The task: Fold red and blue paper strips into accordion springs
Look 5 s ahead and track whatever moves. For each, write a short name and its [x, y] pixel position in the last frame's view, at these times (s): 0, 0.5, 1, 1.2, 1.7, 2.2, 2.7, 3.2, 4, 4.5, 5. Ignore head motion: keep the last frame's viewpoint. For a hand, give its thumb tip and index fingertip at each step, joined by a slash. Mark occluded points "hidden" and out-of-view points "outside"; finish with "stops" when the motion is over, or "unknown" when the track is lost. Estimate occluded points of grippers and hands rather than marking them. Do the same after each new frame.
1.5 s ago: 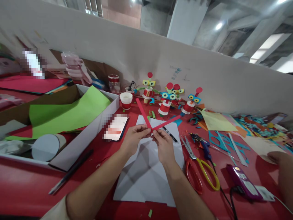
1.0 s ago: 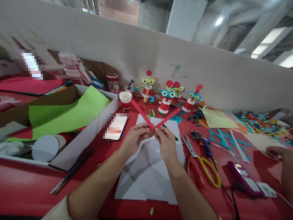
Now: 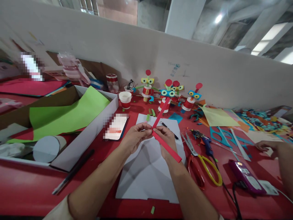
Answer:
left hand: [153, 131]/[150, 128] [154, 131]/[149, 128] [152, 128]/[149, 127] [150, 126]/[149, 128] [152, 129]/[149, 129] [154, 129]/[152, 131] [151, 127]/[149, 128] [152, 128]/[151, 126] [155, 130]/[155, 130] [152, 129]/[150, 130] [154, 131]/[156, 131]
right hand: [154, 129]/[154, 130] [153, 130]/[152, 129] [153, 128]/[152, 127] [154, 128]/[153, 128] [151, 129]/[152, 129] [155, 129]/[155, 129] [151, 131]/[152, 127] [153, 130]/[154, 124] [155, 129]/[154, 134] [153, 129]/[149, 134] [155, 130]/[152, 138]

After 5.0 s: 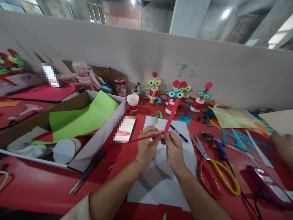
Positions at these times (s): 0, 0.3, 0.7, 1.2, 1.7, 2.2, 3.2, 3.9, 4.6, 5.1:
joined red paper strips: [165, 132] [165, 132] [166, 131] [167, 132] [165, 131] [164, 131] [164, 132] [165, 131] [173, 130] [172, 130]
left hand: [164, 134]/[166, 134] [164, 134]/[162, 135] [163, 134]/[167, 135] [163, 135]/[167, 135] [162, 132]/[163, 139] [163, 131]/[162, 140] [162, 133]/[161, 136] [163, 131]/[162, 137] [162, 135]/[163, 134] [142, 124]/[137, 115]
right hand: [165, 133]/[162, 141] [165, 132]/[164, 129] [166, 132]/[164, 134] [168, 133]/[166, 137] [166, 132]/[164, 134] [165, 132]/[165, 134] [164, 133]/[164, 135] [166, 132]/[163, 132] [175, 130]/[174, 131] [173, 130]/[172, 131]

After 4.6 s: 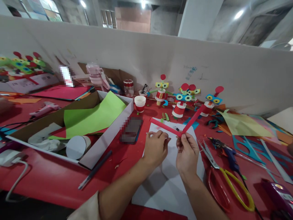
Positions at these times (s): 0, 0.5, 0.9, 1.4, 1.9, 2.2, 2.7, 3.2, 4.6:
joined red paper strips: [181, 134] [179, 134] [179, 134] [173, 135] [169, 134] [172, 135] [173, 135] [173, 137] [171, 134]
left hand: [169, 138]/[169, 137] [149, 126]/[143, 117] [155, 130]/[157, 122] [172, 136]/[172, 140] [168, 135]/[167, 138] [170, 135]/[170, 139] [171, 137]/[171, 141] [171, 139]/[171, 142] [169, 137]/[167, 137]
right hand: [182, 134]/[181, 135] [180, 135]/[179, 135] [180, 134]/[178, 135] [174, 136]/[171, 137] [169, 136]/[166, 135] [172, 137]/[169, 136] [175, 135]/[171, 138] [174, 137]/[172, 141] [172, 135]/[171, 133]

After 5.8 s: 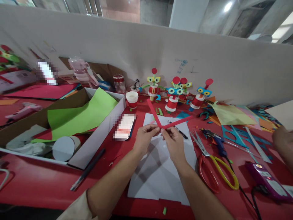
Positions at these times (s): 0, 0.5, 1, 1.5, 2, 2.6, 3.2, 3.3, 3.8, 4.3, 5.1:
right hand: [162, 129]/[162, 133] [163, 129]/[162, 131] [159, 132]/[159, 127] [159, 131]/[158, 129] [162, 131]/[159, 134] [161, 129]/[159, 132] [159, 130]/[159, 137] [159, 130]/[159, 138] [160, 131]/[157, 130] [160, 132]/[159, 130] [164, 129]/[163, 127]

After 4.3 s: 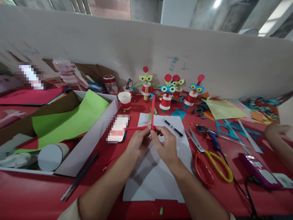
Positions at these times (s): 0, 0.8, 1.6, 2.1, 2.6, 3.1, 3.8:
right hand: [153, 132]/[152, 130] [157, 128]/[157, 126] [157, 128]/[158, 128] [156, 129]/[156, 128] [157, 128]/[157, 126] [155, 130]/[156, 127] [155, 128]/[154, 129]

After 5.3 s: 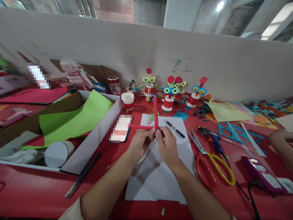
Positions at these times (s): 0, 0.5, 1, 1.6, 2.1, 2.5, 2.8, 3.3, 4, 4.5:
left hand: [156, 128]/[155, 128] [158, 127]/[156, 132] [159, 129]/[158, 132] [160, 130]/[157, 138] [156, 126]/[155, 133] [158, 127]/[158, 133] [158, 129]/[158, 133] [159, 128]/[159, 128] stops
right hand: [158, 131]/[156, 136] [158, 129]/[158, 126] [159, 129]/[158, 135] [161, 129]/[162, 135] [156, 131]/[157, 130] [158, 130]/[157, 131] [161, 128]/[159, 129] [161, 127]/[160, 128] [159, 129]/[157, 126] [159, 129]/[157, 128]

